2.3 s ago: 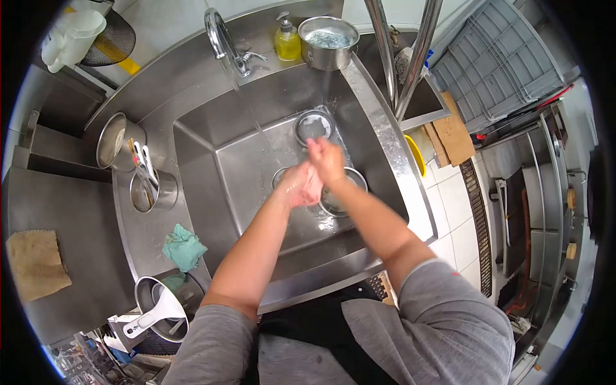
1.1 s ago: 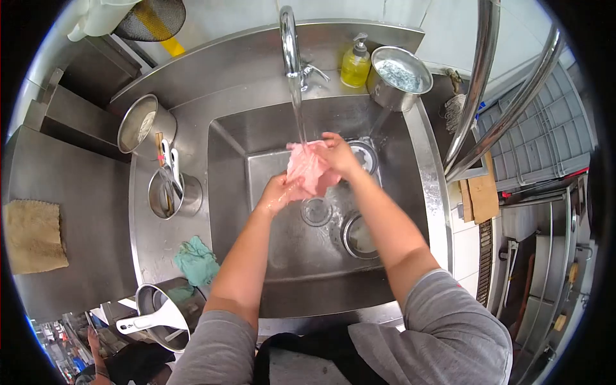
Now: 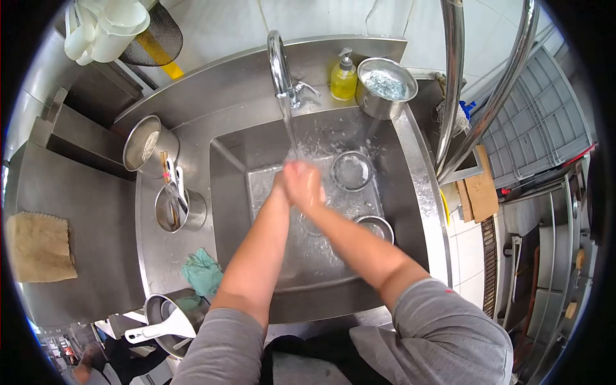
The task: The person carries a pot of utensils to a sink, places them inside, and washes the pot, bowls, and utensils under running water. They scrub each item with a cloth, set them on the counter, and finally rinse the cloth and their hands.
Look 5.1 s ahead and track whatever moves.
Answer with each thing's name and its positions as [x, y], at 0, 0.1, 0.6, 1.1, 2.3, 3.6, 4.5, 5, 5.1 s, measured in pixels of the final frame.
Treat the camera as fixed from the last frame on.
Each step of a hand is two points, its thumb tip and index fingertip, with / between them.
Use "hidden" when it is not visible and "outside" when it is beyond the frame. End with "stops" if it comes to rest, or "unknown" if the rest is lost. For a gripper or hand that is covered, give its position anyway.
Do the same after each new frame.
pink cloth: [295, 171] [294, 171] [303, 177] [293, 182] [292, 172] [302, 167] [287, 154] [302, 158] [296, 165]
left hand: [297, 162]/[305, 173] [290, 161]/[299, 171] [258, 158]/[298, 150] [287, 160]/[305, 162] [288, 155]/[302, 151] [313, 190]/[304, 180] [268, 157]/[262, 148] [303, 167]/[296, 148] [292, 176]/[284, 156]
right hand: [293, 157]/[295, 165] [289, 160]/[291, 170] [313, 154]/[315, 151] [282, 162]/[293, 172] [288, 162]/[288, 158] [299, 141]/[292, 157] [303, 131]/[305, 132] [308, 148]/[292, 156] [307, 139]/[295, 143]

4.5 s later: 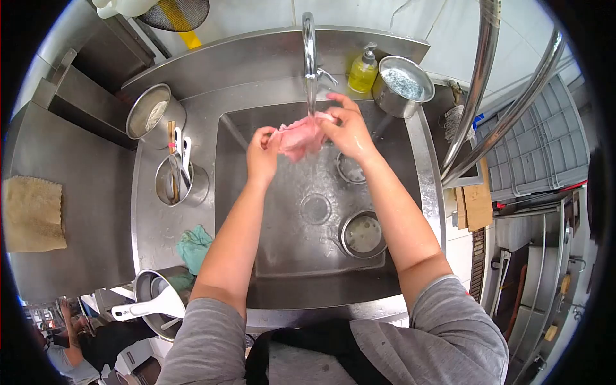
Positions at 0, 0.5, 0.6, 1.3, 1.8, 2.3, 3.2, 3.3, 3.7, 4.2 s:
pink cloth: [301, 137] [316, 143] [308, 150] [311, 148] [308, 155] [306, 156] [273, 257] [246, 299] [205, 339] [210, 329]
green cloth: [195, 248] [195, 248] [195, 248] [195, 248] [195, 248] [195, 248] [195, 248] [195, 248] [204, 256] [307, 151]
left hand: [280, 138]/[275, 129] [316, 152]/[310, 132] [304, 160]/[298, 139] [286, 142]/[301, 133] [317, 176]/[319, 169] [316, 177]/[322, 174] [281, 276]/[270, 268] [250, 313]/[232, 293] [218, 350]/[196, 333] [221, 345]/[200, 330]
right hand: [322, 116]/[323, 118] [323, 134]/[305, 139] [322, 125]/[309, 127] [303, 131]/[304, 121] [296, 131]/[300, 150] [301, 144]/[293, 140] [265, 228]/[256, 243] [237, 237]/[230, 246] [192, 265]/[197, 254] [316, 134]/[305, 137]

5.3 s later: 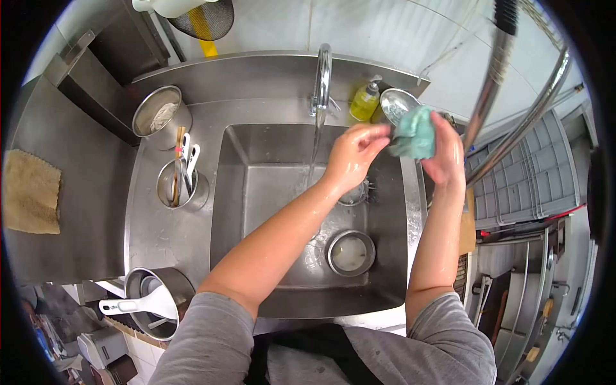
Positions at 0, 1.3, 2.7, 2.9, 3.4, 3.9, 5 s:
green cloth: [414, 134] [316, 205] [311, 175] [317, 193] [302, 186] [312, 196] [320, 187]
left hand: [385, 144]/[386, 133] [306, 160]/[320, 172] [303, 161]/[306, 167] [318, 173]/[321, 181] [304, 166]/[304, 165] [311, 172]/[314, 182] [291, 170]/[309, 180]
right hand: [435, 113]/[418, 111] [306, 152]/[309, 165] [313, 171]/[317, 176] [317, 153]/[321, 169] [308, 172]/[311, 169] [321, 153]/[322, 167] [291, 187]/[299, 191]

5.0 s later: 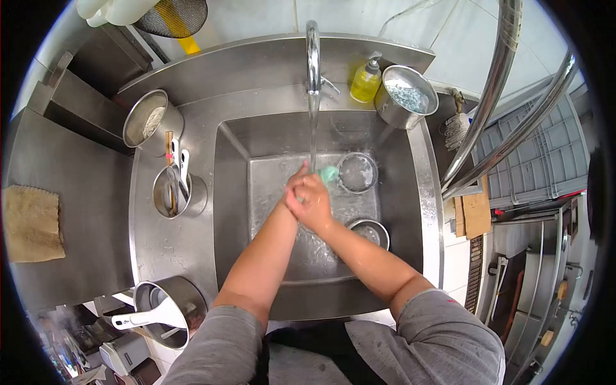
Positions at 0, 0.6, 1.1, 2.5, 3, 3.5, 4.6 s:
green cloth: [324, 179] [309, 171] [317, 191] [316, 157] [303, 159] [308, 165] [313, 169]
left hand: [292, 163]/[312, 172] [299, 159]/[307, 158] [318, 163]/[324, 170] [315, 177]/[307, 155] [297, 144]/[312, 148] [289, 145]/[300, 137] [306, 165]/[305, 157]
right hand: [290, 184]/[300, 187] [331, 159]/[332, 163] [316, 151]/[320, 164] [324, 141]/[321, 140] [301, 155]/[309, 152] [301, 137]/[297, 139] [322, 164]/[318, 158]

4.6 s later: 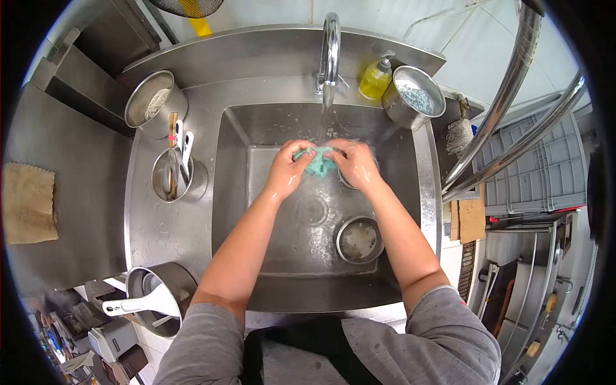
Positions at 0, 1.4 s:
left hand: [312, 156]/[312, 148] [306, 168]/[292, 144]
right hand: [329, 156]/[325, 150] [311, 146]/[314, 139]

